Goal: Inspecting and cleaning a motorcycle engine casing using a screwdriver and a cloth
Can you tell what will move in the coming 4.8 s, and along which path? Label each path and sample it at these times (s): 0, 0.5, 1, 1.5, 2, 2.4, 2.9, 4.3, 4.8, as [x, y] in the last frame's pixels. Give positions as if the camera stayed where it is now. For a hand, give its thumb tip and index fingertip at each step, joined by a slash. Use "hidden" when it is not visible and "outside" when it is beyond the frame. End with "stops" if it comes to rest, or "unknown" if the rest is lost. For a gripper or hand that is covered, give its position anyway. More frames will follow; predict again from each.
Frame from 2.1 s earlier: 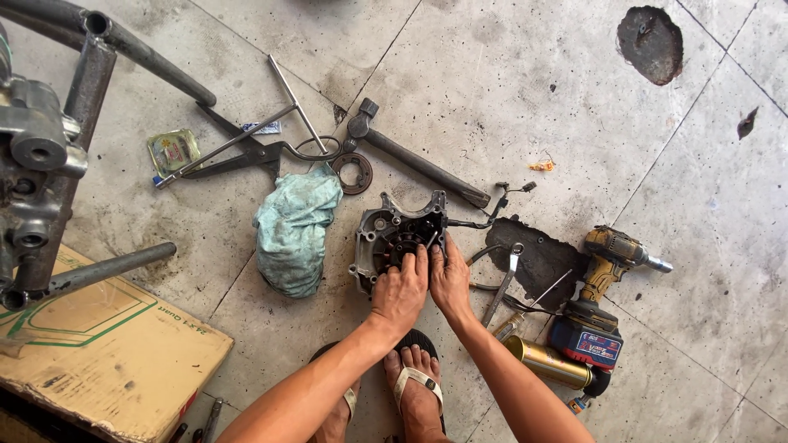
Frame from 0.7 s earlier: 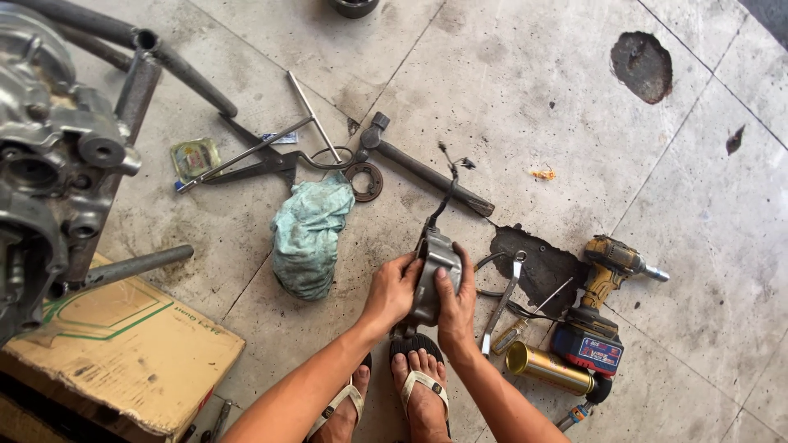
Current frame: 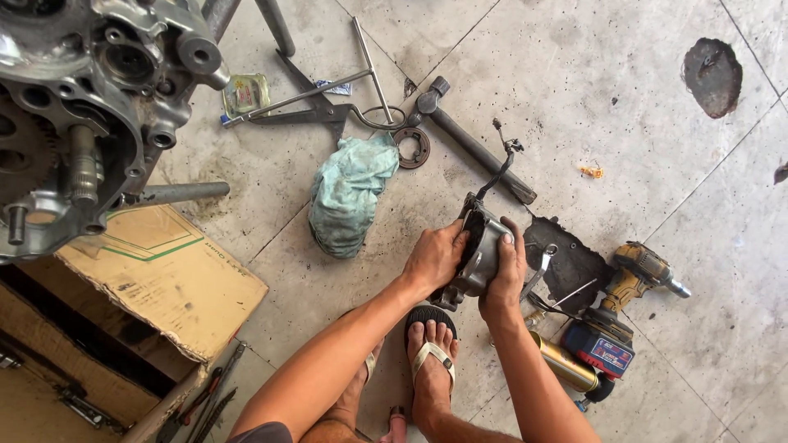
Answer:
metal engine casing with stator and wire: [478, 252] [479, 256] [481, 254] [434, 249] [425, 243] [423, 240] [420, 240] [453, 218] [457, 220]
thin L-shaped metal key tool: hidden hidden hidden [443, 223] [424, 219] hidden hidden hidden hidden
left hand: [465, 234]/[471, 233] [467, 237]/[473, 231] [466, 238]/[474, 223] [443, 238]/[446, 226] [423, 239]/[421, 220] [413, 234]/[414, 211] [413, 231]/[410, 211] [444, 219]/[439, 200] [457, 222]/[448, 200]
right hand: [500, 234]/[500, 213] [505, 236]/[502, 214] [507, 236]/[505, 213] [491, 250]/[488, 232] [466, 235]/[461, 224] [463, 231]/[458, 220] [462, 231]/[457, 220] [450, 243]/[471, 217] [469, 239]/[484, 214]

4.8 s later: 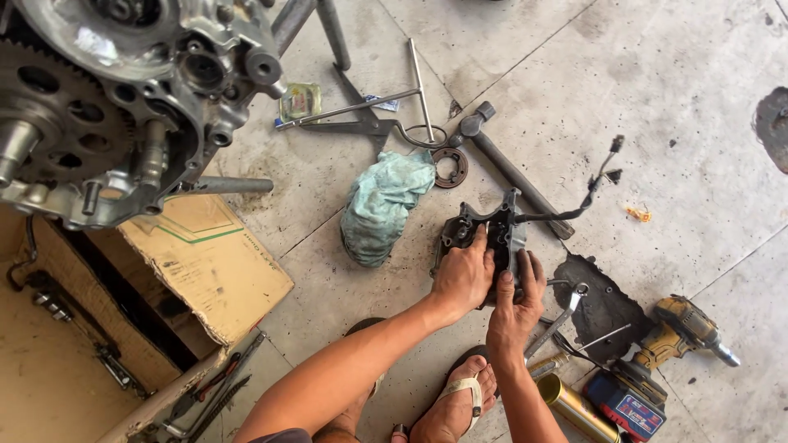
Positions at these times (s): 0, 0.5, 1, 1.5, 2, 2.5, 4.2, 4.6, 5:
metal engine casing with stator and wire: [490, 251] [487, 242] [503, 221] [503, 219] [504, 220] [491, 218] [471, 240] stops
light teal cloth: [383, 206] [383, 206] [383, 206] [383, 206] [383, 206] [383, 206] [483, 187] [341, 206] [428, 174]
left hand: [490, 253]/[482, 230] [487, 246]/[482, 220] [492, 216]/[496, 221] [491, 226]/[489, 207] [483, 237]/[485, 194] [460, 225]/[467, 187] [462, 198]/[478, 182] [371, 198]/[357, 201] [452, 201]/[468, 195]
right hand: [501, 272]/[519, 249] [500, 263]/[519, 242] [492, 220]/[519, 199] [496, 214]/[515, 195] [500, 217]/[519, 196] [486, 213]/[505, 187] [516, 231]/[507, 212] stops

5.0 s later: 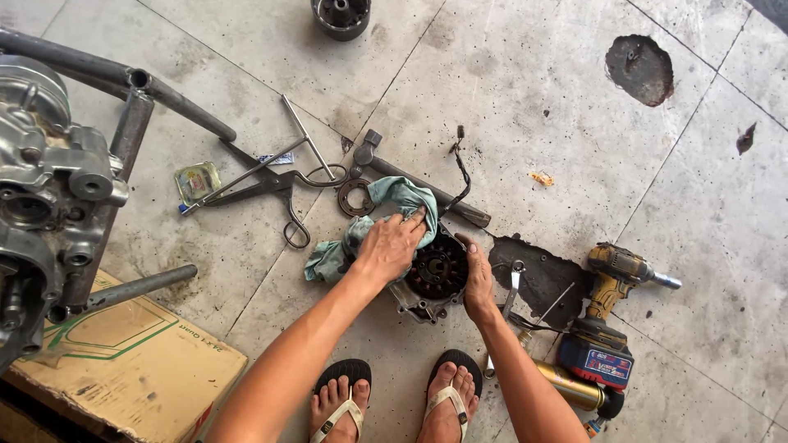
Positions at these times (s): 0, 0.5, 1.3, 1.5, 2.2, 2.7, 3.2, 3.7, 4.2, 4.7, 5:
metal engine casing with stator and wire: [430, 269] [430, 272] [429, 273] [432, 269] [431, 271] [435, 267] [429, 261] [424, 261] [422, 262] [430, 255] [433, 251]
light teal cloth: [376, 224] [382, 223] [412, 246] [405, 237] [401, 237] [410, 249] [405, 252] [333, 267] [384, 291] [365, 276] [384, 325]
left hand: [409, 239]/[423, 227] [411, 231]/[423, 207] [439, 284]/[454, 264] [411, 246]/[411, 231] [425, 248]/[422, 224] [411, 265]/[413, 244] [439, 295]/[455, 287] [308, 269]/[308, 251] [410, 323]/[420, 309] [380, 294]/[372, 271] [408, 370]/[414, 348]

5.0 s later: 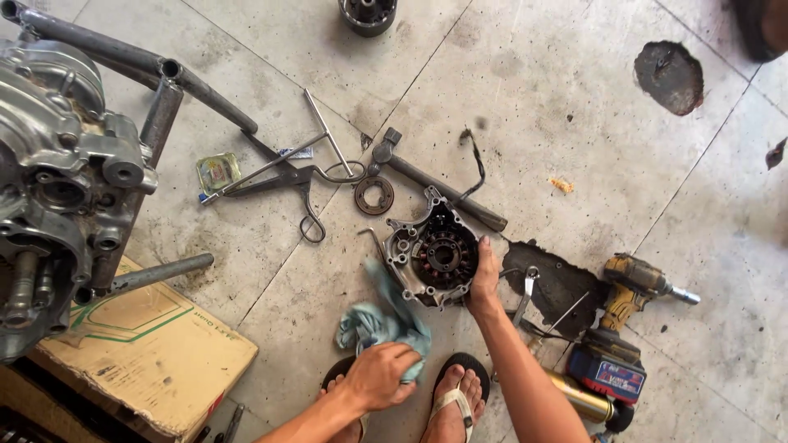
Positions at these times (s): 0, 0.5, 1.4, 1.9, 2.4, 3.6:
metal engine casing with stator and wire: [436, 252] [433, 264] [434, 259] [437, 299] stops
light teal cloth: [385, 325] [365, 243] [338, 282] [376, 319] hidden outside
left hand: [410, 371]/[416, 349] [392, 272]/[398, 246] [354, 278]/[353, 272] [357, 287]/[373, 249] unknown
right hand: [487, 243]/[465, 247] [475, 243]/[462, 234] [480, 250]/[466, 240] [409, 329]/[369, 304] unknown

